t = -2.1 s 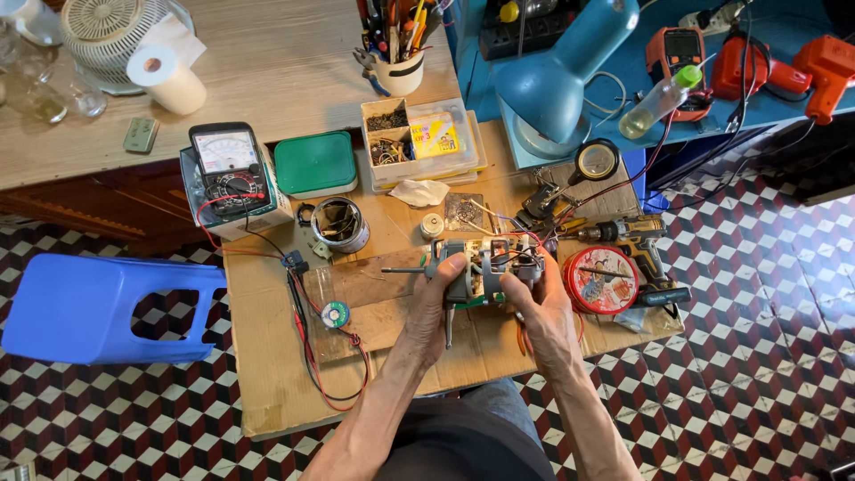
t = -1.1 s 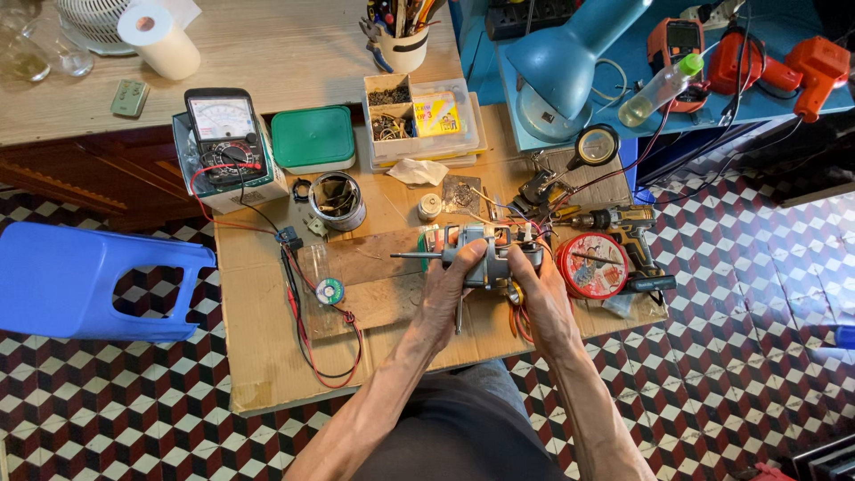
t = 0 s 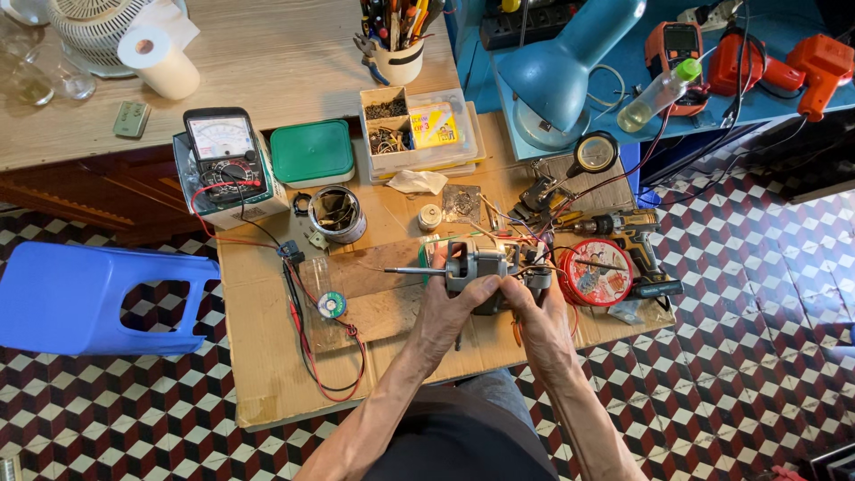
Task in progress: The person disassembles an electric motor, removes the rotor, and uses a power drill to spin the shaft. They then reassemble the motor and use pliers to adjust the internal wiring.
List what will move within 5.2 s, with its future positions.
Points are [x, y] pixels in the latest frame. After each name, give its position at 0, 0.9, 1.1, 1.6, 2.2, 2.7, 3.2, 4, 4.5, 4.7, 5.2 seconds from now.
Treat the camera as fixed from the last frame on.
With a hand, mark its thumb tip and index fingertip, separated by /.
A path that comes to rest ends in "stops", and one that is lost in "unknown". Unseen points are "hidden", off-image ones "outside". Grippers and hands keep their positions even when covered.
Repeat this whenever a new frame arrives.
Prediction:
grey electric fan motor: [484, 270] [463, 260] [476, 264] [472, 275] [327, 283] [342, 312] [416, 286] [402, 299] [416, 287] [420, 287] [428, 307]
left hand: [490, 282]/[464, 243] [485, 289]/[453, 249] [464, 280]/[455, 239] [482, 308]/[451, 271] [290, 292]/[331, 265] [297, 312]/[344, 293] [380, 275]/[424, 260] [374, 296]/[395, 270] [383, 292]/[404, 271] [383, 295]/[405, 277] [386, 308]/[419, 287]
right hand: [510, 282]/[513, 272] [458, 312]/[473, 277] [407, 299]/[409, 266] [393, 313]/[397, 283] [480, 336]/[479, 332] [431, 345]/[430, 338] [556, 325]/[556, 321] [499, 232]/[491, 208] [490, 262]/[488, 259] [486, 264]/[485, 261] [505, 258]/[493, 255]

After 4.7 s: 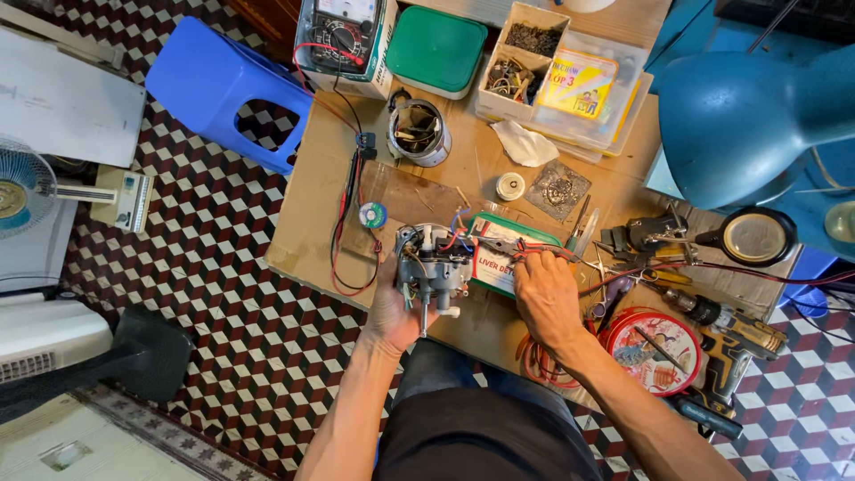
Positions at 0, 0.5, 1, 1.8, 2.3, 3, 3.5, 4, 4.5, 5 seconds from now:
grey electric fan motor: [433, 263] [428, 286] [417, 279] [457, 289] [447, 287] [447, 279] [453, 275] [460, 260] [442, 250] [440, 247]
left hand: [390, 250]/[428, 243] [384, 264]/[436, 261] [370, 259]/[457, 263] [428, 277]/[457, 272] [428, 262]/[464, 273] [439, 263]/[465, 272] [438, 257]/[465, 262] [431, 246]/[468, 251] [435, 260]/[437, 224] [429, 255]/[446, 233]
right hand: [525, 280]/[525, 276] [510, 308]/[505, 292] [503, 305]/[499, 288] [436, 307]/[436, 285] [424, 320]/[413, 297] [442, 329]/[422, 300] [446, 304]/[439, 288] [461, 312]/[459, 300] [467, 303]/[465, 290] [451, 298]/[453, 296]

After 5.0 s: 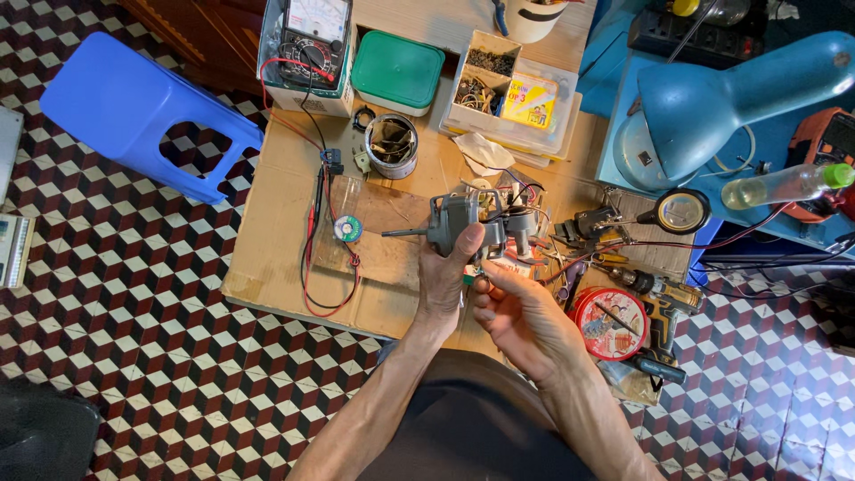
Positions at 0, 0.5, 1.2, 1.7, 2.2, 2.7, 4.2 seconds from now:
grey electric fan motor: [474, 224] [478, 214] [495, 217] [491, 219] [489, 213] stops
left hand: [473, 229]/[466, 217] [427, 220]/[495, 223] [451, 222]/[493, 223] [468, 227]/[477, 212] [480, 232]/[478, 207] [469, 223]/[476, 208] [486, 212]/[473, 196]
right hand: [495, 266]/[492, 266] [462, 274]/[450, 262] [496, 270]/[498, 256] [505, 252]/[514, 243] [512, 256]/[522, 248] [520, 261]/[532, 255] [540, 245]/[531, 234]

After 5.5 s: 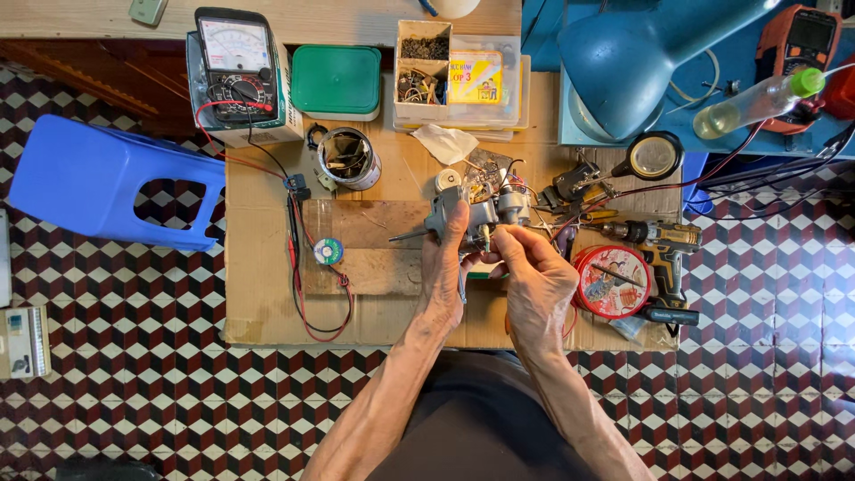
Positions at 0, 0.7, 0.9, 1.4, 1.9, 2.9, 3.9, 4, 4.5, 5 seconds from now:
grey electric fan motor: [474, 218] [480, 217] [474, 215] [476, 215] [519, 218] [484, 223] [432, 201] [431, 201] [434, 201] [438, 205]
yellow and black cordless drill: [663, 240] [663, 240] [663, 240] [663, 240] [660, 230] [728, 397] [623, 312] [622, 312] [621, 310] [610, 329]
left hand: [457, 212]/[464, 213] [459, 212]/[460, 209] [455, 212]/[454, 204] [448, 209]/[458, 203] [489, 199]/[508, 201] [448, 198]/[478, 205] [396, 182]/[431, 193] [397, 182]/[432, 193] [401, 183]/[431, 191] [410, 185]/[436, 203]
right hand: [504, 235]/[499, 227] [497, 237]/[495, 237] [492, 236]/[489, 236] [486, 253]/[493, 248] [651, 263]/[672, 249] [677, 410]/[680, 359] [582, 339]/[576, 298] [582, 338]/[576, 297] [580, 338]/[573, 305] [568, 366]/[575, 335]

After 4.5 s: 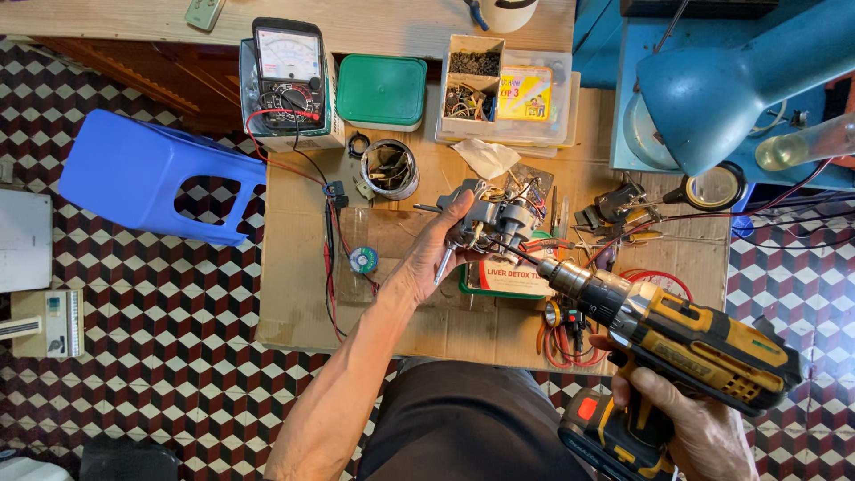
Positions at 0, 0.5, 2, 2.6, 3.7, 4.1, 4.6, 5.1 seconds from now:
grey electric fan motor: [489, 218] [492, 221] [485, 234] [483, 234] [476, 227] stops
yellow and black cordless drill: [685, 345] [668, 361] [677, 357] [672, 357] [647, 336] [647, 333] [644, 330] [629, 322]
left hand: [460, 198]/[483, 207] [468, 200]/[488, 218] [466, 217]/[479, 221] [463, 219]/[473, 222] [457, 221]/[466, 213] stops
right hand: [639, 369]/[629, 334] [618, 395]/[628, 364] [627, 381]/[617, 351] [619, 377]/[614, 356] [608, 357]/[597, 340] [606, 352]/[594, 338] [601, 350]/[592, 340] [588, 347]/[581, 340]

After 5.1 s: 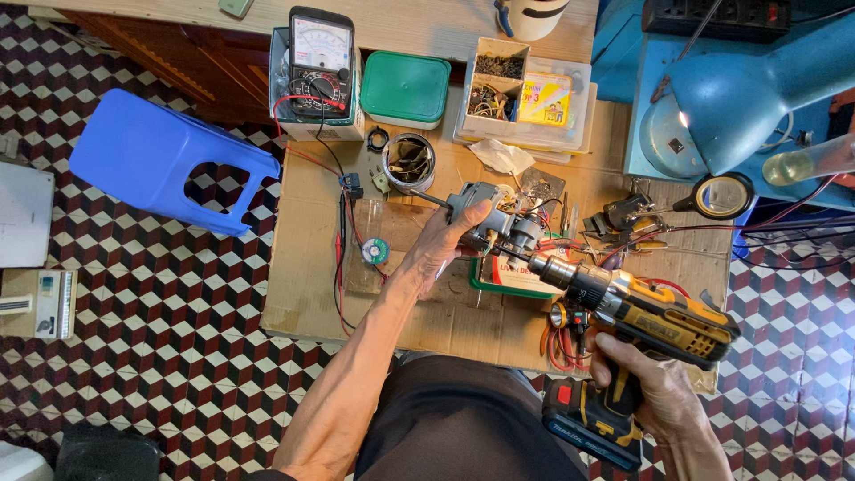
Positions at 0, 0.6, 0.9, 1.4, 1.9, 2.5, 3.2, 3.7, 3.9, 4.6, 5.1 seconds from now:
grey electric fan motor: [494, 220] [483, 225] [455, 260] [422, 225] [440, 252] [457, 241] [459, 241] [459, 241] [459, 241] [452, 233] [451, 237]
yellow and black cordless drill: [648, 318] [632, 306] [567, 328] [712, 364] [618, 343] [613, 357] [616, 352] [618, 348] [618, 348] [543, 386] [534, 381]
left hand: [479, 209]/[487, 208] [467, 211]/[475, 218] [451, 241]/[458, 252] [370, 206]/[437, 204] [408, 206]/[450, 213] [430, 204]/[460, 201] [429, 203]/[462, 202] [428, 203]/[463, 203] [427, 201]/[464, 202] [421, 187]/[463, 186] [425, 191]/[472, 187]
right hand: [604, 342]/[595, 336] [585, 332]/[585, 332] [593, 352]/[577, 307] [601, 365]/[602, 326] [588, 381]/[593, 346] [581, 392]/[586, 357] [579, 392]/[576, 360] [570, 383]/[571, 354] [570, 396]/[569, 361] [564, 393]/[564, 357] [558, 385]/[558, 348]

